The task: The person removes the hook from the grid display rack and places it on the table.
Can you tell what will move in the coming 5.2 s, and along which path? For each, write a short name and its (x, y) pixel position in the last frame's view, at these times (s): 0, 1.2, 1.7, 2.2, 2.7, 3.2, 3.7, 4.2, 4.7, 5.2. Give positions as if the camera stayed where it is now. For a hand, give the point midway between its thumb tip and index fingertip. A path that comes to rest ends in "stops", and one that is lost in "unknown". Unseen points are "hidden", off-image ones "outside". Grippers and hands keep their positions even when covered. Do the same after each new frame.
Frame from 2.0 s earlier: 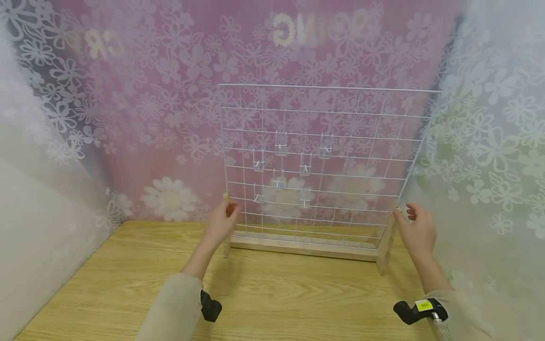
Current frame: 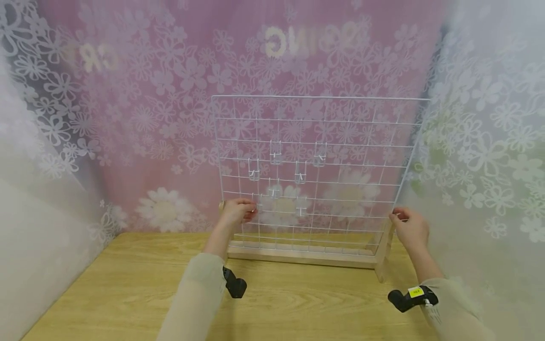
white metal hook: (256, 206) (261, 220) (272, 243) (284, 262) (291, 279) (300, 290) (307, 301) (307, 302) stops
left hand: (262, 204) (263, 222) (274, 249) (283, 267) (290, 283) (299, 292) (306, 302) (306, 303) (305, 305) (302, 296)

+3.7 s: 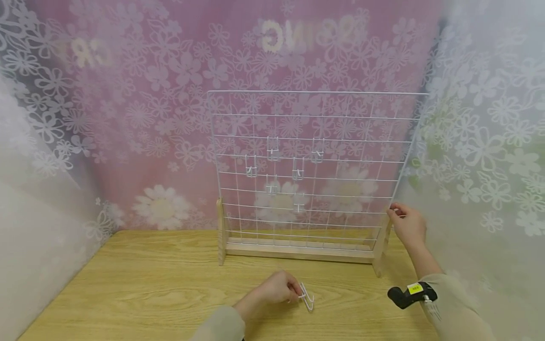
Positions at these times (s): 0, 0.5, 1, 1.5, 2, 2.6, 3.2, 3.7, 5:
left hand: (304, 298) (304, 299) (303, 300) (301, 292) (292, 266) (287, 246) (291, 236) (294, 214) (307, 207)

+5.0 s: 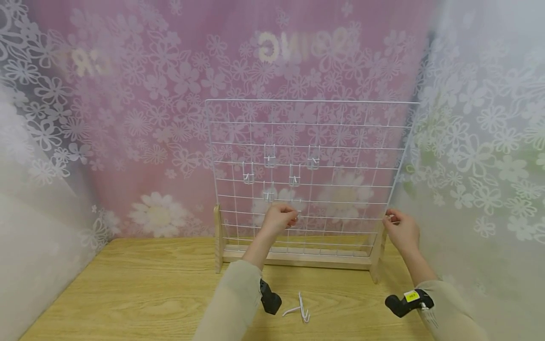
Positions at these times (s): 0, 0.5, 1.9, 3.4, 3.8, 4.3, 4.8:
white metal hook: (297, 212) (298, 215) (290, 229) (268, 270) (267, 282) (271, 294) (272, 299)
left hand: (304, 213) (303, 213) (291, 237) (266, 275) (264, 282) (268, 290) (268, 298)

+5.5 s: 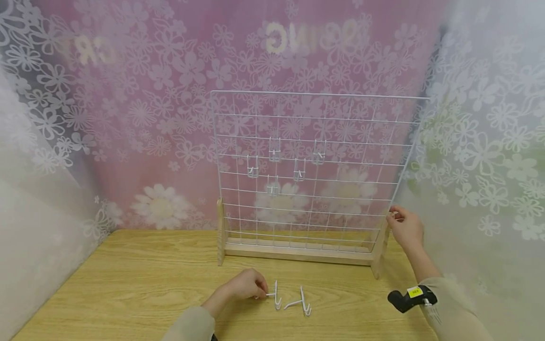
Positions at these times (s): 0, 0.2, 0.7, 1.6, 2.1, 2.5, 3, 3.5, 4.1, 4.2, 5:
white metal hook: (272, 188) (272, 188) (272, 188) (272, 188) (272, 188) (272, 188) (272, 188) (274, 188) (277, 189) (278, 189) (284, 192)
left hand: (272, 295) (272, 294) (268, 282) (267, 242) (265, 217) (267, 201) (271, 190) (278, 185) (282, 188) (282, 188) (288, 190)

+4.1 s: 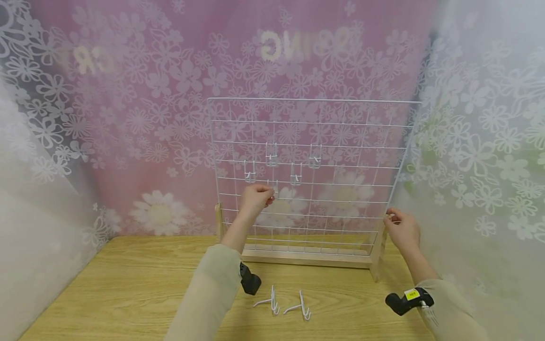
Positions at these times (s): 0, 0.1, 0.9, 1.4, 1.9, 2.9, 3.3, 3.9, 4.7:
white metal hook: (274, 193) (275, 193) (281, 196) (279, 206) (276, 214) (266, 236) (261, 243) (253, 254) (244, 270)
left hand: (279, 192) (279, 191) (285, 194) (280, 205) (278, 216) (269, 239) (264, 247) (255, 258) (243, 273)

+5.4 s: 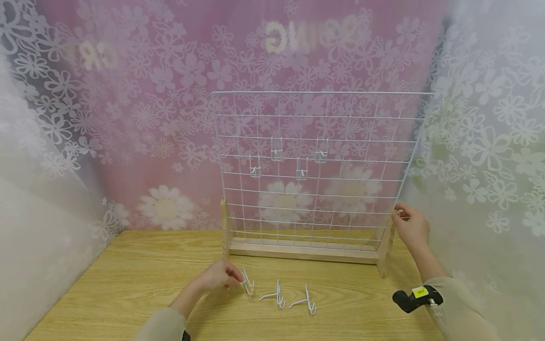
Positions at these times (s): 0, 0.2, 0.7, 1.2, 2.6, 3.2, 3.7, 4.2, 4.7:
white metal hook: (247, 281) (247, 288) stops
left hand: (247, 282) (246, 287) (248, 291) (249, 290) (243, 259) (239, 238) (234, 219) (239, 203) (237, 186)

